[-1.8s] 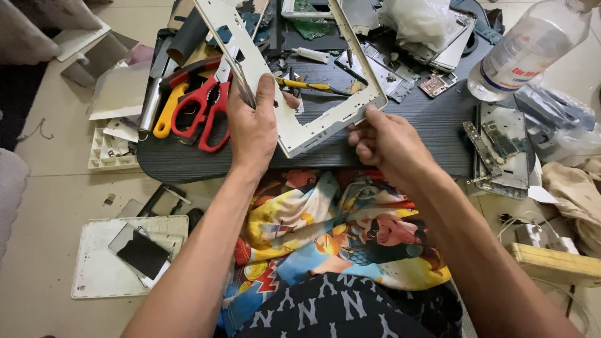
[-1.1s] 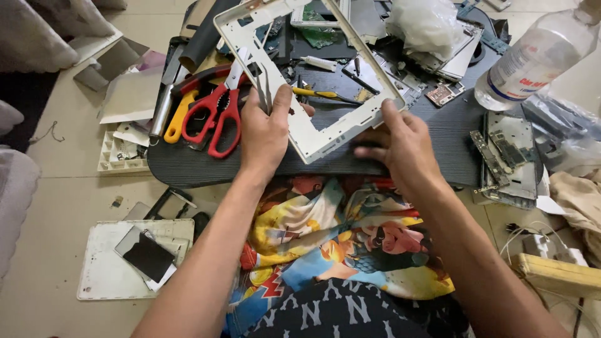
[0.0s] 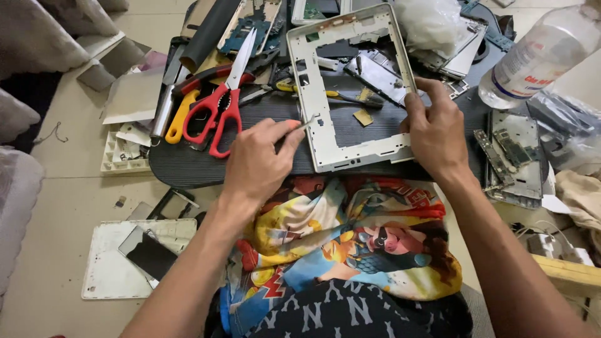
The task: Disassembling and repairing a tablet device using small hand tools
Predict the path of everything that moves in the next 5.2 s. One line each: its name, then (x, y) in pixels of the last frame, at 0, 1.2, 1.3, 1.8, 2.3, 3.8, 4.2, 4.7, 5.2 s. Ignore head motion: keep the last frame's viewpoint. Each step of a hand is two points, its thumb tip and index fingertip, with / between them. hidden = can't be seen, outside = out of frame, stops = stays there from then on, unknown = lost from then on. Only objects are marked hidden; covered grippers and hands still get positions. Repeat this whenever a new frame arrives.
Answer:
white tablet frame: (353, 88) (360, 86) (361, 85) (363, 81) (365, 81) (406, 128) (405, 133) stops
silver metal tweezers: (302, 125) hidden hidden hidden hidden hidden (290, 118) stops
flat metal tweezers: hidden hidden hidden hidden hidden hidden hidden (263, 51) (262, 91)
left hand: (303, 132)/(301, 132) (323, 119)/(309, 122) (329, 116)/(318, 117) (320, 112)/(304, 132) (315, 109)/(305, 128) (301, 103)/(298, 103) (265, 85)/(267, 85) (269, 57)/(269, 65) (284, 89)/(270, 81)
right hand: (409, 97)/(410, 81) (413, 95)/(416, 81) (413, 95)/(417, 79) (415, 95)/(419, 82) (421, 92)/(423, 81) (378, 94)/(388, 98) (374, 99)/(383, 103) stops

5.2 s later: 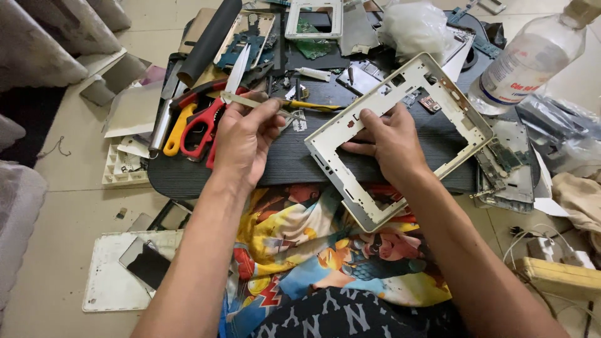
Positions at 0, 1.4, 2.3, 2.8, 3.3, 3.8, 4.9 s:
flat metal tweezers: (255, 105) (238, 107) (288, 138) (298, 153) (295, 121) (294, 110) (294, 109)
left hand: (277, 103)/(263, 95) (266, 103)/(256, 102) (313, 128)/(317, 141) (319, 154)/(319, 149) (311, 135)/(314, 134) (311, 130)/(317, 131) (311, 130)/(316, 132)
right hand: (369, 111)/(374, 111) (369, 111)/(374, 111) (373, 108)/(380, 111) (379, 107)/(386, 108) (373, 108)/(380, 107) (370, 108)/(377, 109) (367, 109)/(375, 108)

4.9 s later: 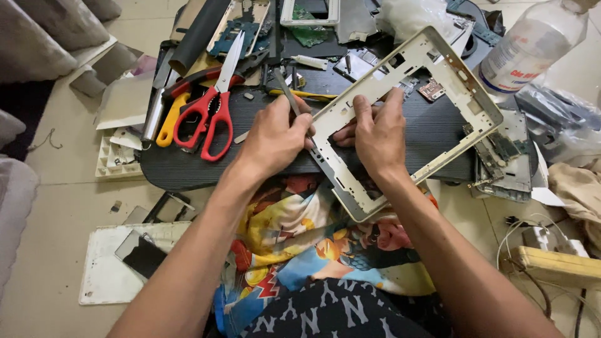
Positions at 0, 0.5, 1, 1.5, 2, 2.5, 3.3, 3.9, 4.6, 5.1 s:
flat metal tweezers: (290, 98) (297, 107) (278, 106) (285, 129) (295, 110) (278, 116) (297, 115) (294, 103) (312, 148) (292, 104)
left hand: (308, 119)/(313, 121) (314, 126)/(320, 124) (299, 122)/(300, 117) (308, 138)/(309, 135) (317, 128)/(314, 123) (303, 127)/(307, 127) (317, 128)/(318, 125) (313, 122)/(318, 119) (328, 145)/(332, 140) (323, 118)/(315, 130)

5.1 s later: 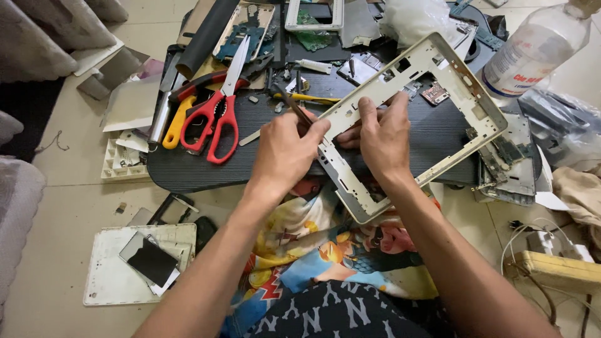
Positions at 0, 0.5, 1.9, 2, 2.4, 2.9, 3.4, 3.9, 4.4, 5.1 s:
white tablet frame: (407, 127) (406, 127) (408, 126) (407, 126) (407, 129) (408, 128) (408, 130) (410, 104) (402, 122) (404, 127)
flat metal tweezers: (296, 108) (292, 115) (295, 114) (298, 112) (291, 112) (296, 113) (353, 108) (299, 121) (331, 139) (276, 125)
left hand: (326, 121)/(318, 134) (319, 125)/(317, 135) (328, 125)/(326, 139) (331, 124)/(330, 142) (323, 125)/(323, 137) (327, 126)/(326, 142) (341, 133)/(341, 132) (330, 124)/(322, 131) (348, 132)/(343, 135) (304, 115)/(303, 120)
right hand: (370, 100)/(377, 101) (371, 100)/(377, 101) (372, 97)/(378, 101) (373, 98)/(378, 101) (371, 100)/(377, 101) (372, 100)/(377, 102) (369, 101)/(377, 102) (337, 117)/(348, 119) (340, 133)/(340, 135) (342, 129)/(342, 124)

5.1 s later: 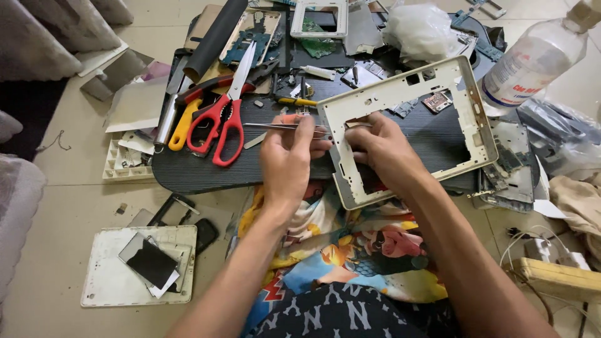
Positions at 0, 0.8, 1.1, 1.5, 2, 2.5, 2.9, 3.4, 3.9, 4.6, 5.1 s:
white tablet frame: (407, 131) (387, 133) (364, 130) (356, 131) (360, 134) stops
flat metal tweezers: (282, 127) (268, 106) (254, 103) (279, 103) (307, 96) (294, 87) (314, 97) (298, 89) (285, 85) (321, 96) (331, 108)
left hand: (309, 117)/(308, 123) (299, 93)/(297, 85) (282, 91)/(283, 85) (299, 100)/(299, 97) (328, 95)/(325, 93) (315, 95)/(314, 96) (322, 101)/(323, 100) (318, 96)/(318, 95) (310, 91)/(309, 91) (329, 103)/(332, 100) (332, 109)/(336, 103)
right hand: (346, 132)/(345, 127) (326, 117)/(334, 114) (302, 134)/(309, 124) (335, 111)/(367, 64) (344, 109)/(355, 81) (341, 111)/(355, 83) stops

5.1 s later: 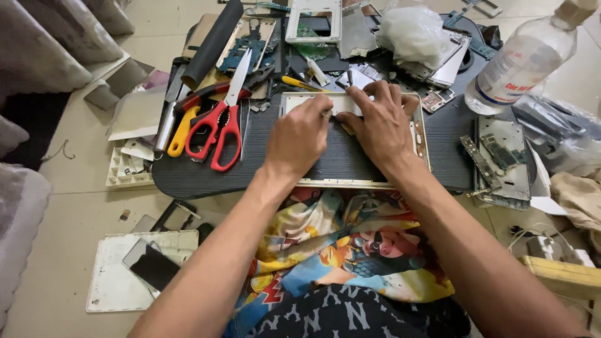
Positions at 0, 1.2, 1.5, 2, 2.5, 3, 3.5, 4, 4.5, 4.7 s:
flat metal tweezers: (327, 113) (318, 104) (329, 112) (291, 92) (302, 94) (295, 91) (293, 89) (294, 89) (293, 88) (299, 90)
left hand: (327, 114)/(331, 108) (323, 107)/(326, 104) (327, 111)/(331, 107) (313, 99)/(313, 101) (319, 104)/(318, 98) (316, 98)/(316, 96) (313, 103)/(313, 103) (315, 102)/(315, 102) (314, 102)/(314, 100) (320, 100)/(320, 98)

